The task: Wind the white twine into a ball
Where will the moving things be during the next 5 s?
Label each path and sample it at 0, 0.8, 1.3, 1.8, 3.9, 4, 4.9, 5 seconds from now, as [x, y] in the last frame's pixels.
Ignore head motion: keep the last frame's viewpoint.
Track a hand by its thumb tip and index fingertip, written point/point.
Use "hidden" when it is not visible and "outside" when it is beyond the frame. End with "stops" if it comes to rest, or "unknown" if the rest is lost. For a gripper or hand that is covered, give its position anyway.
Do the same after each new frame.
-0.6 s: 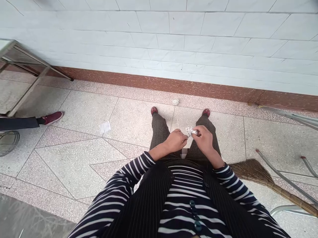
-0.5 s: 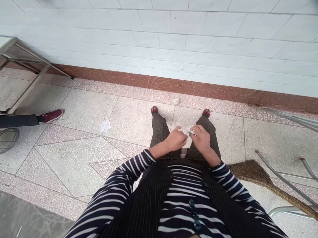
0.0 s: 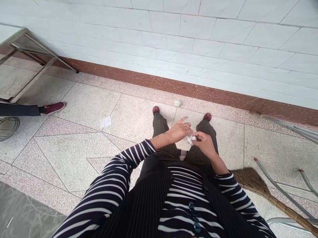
white twine ball: [191, 139] [197, 132] [195, 144] [212, 123] [196, 130] [194, 134] [197, 127] [193, 135]
left hand: [190, 132]/[190, 134] [190, 141]/[186, 144] [190, 136]/[192, 137] [193, 144]/[188, 148] [189, 139]/[186, 141] stops
right hand: [192, 141]/[192, 138] [199, 134]/[198, 132] [197, 145]/[198, 142] [211, 125]/[215, 123] [194, 131]/[196, 127] [191, 136]/[192, 131] unknown

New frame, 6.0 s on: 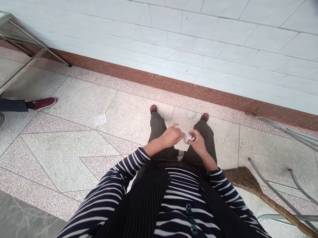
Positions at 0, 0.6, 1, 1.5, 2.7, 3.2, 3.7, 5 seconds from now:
white twine ball: [189, 138] [193, 142] [206, 144] [224, 145] [190, 131] [187, 141] [183, 143] [198, 133]
left hand: [185, 138]/[182, 139] [187, 130]/[188, 131] [182, 117]/[183, 117] unknown
right hand: [189, 140]/[189, 134] [193, 146]/[193, 138] [207, 145]/[204, 139] [228, 142]/[224, 136] [193, 135]/[192, 127] [190, 143]/[182, 137] [185, 146]/[187, 139] [195, 135]/[200, 132]

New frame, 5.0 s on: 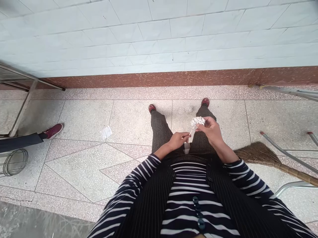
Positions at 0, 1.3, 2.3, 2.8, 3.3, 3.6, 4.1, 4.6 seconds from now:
white twine ball: [198, 122] [195, 127] [207, 140] [228, 148] [216, 140] [198, 132] stops
left hand: [190, 136]/[188, 142] [188, 139]/[186, 140] [176, 113]/[179, 113] [161, 97]/[165, 98] [172, 90]/[175, 91] [192, 124]/[196, 120] [195, 127]/[196, 129] [193, 129]/[194, 130]
right hand: [195, 125]/[199, 121] [193, 132]/[194, 127] [212, 148]/[201, 133] [236, 156]/[221, 147] [218, 149]/[209, 136] [200, 138]/[198, 131] [199, 139]/[198, 133] [200, 135]/[197, 129]

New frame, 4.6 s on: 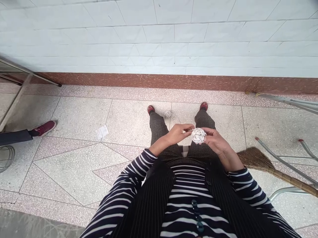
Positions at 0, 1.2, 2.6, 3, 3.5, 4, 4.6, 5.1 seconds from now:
white twine ball: [198, 136] [200, 138] [185, 139] [191, 137] [195, 123] [192, 128] [192, 142] [199, 131]
left hand: [193, 132]/[194, 133] [196, 141]/[193, 144] [181, 135]/[179, 136] [186, 137]/[188, 138] [184, 140]/[182, 145] [185, 140]/[182, 142] [182, 133]/[183, 136] [186, 134]/[186, 138]
right hand: [200, 139]/[197, 132] [204, 140]/[198, 134] [187, 143]/[187, 137] [194, 139]/[193, 133] [195, 124]/[201, 121] [190, 131]/[190, 125] [194, 145]/[190, 139] [201, 133]/[201, 127]

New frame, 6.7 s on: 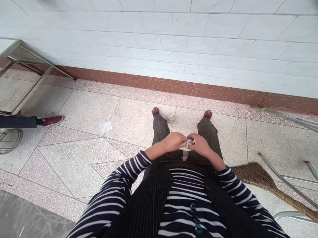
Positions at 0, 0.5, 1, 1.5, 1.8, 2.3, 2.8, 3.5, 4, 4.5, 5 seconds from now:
white twine ball: [189, 142] [191, 143] [202, 137] [210, 120] [199, 120] [187, 153] [188, 150] [192, 144] [216, 119] [260, 117] [194, 125]
left hand: [186, 142]/[184, 144] [186, 135]/[187, 136] [187, 136]/[185, 141] [185, 125]/[185, 128] [193, 130]/[189, 135] [185, 146]/[184, 149] [185, 142]/[187, 145] [193, 146]/[190, 148] [186, 118]/[186, 123] [180, 93]/[180, 97] [195, 130]/[199, 126]
right hand: [189, 145]/[188, 141] [192, 147]/[192, 140] [202, 141]/[204, 133] [206, 124]/[215, 116] [197, 122]/[202, 117] [189, 154]/[188, 150] [191, 153]/[188, 148] [194, 149]/[191, 139] [226, 123]/[223, 108] [262, 118]/[262, 100] [194, 125]/[194, 121]

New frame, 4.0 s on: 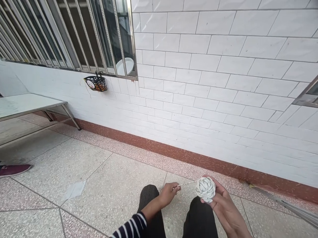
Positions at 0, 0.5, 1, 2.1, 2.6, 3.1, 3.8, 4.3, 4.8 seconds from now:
white twine ball: [205, 189] [237, 190] [187, 196] [180, 218] [185, 210] [187, 198] [218, 175] [242, 191] [261, 194]
left hand: [180, 186]/[180, 192] [175, 159]/[176, 162] [189, 204]/[192, 199] [179, 204]/[177, 210] [176, 209]/[177, 216] [183, 219]/[180, 226] [180, 174]/[180, 177] [179, 151]/[181, 152] [182, 127]/[181, 131]
right hand: [208, 191]/[205, 177] [229, 189]/[229, 174] [187, 194]/[187, 190] [181, 223]/[179, 211] [187, 211]/[185, 201] [189, 200]/[189, 193] [210, 179]/[217, 168] [237, 192]/[246, 181] unknown

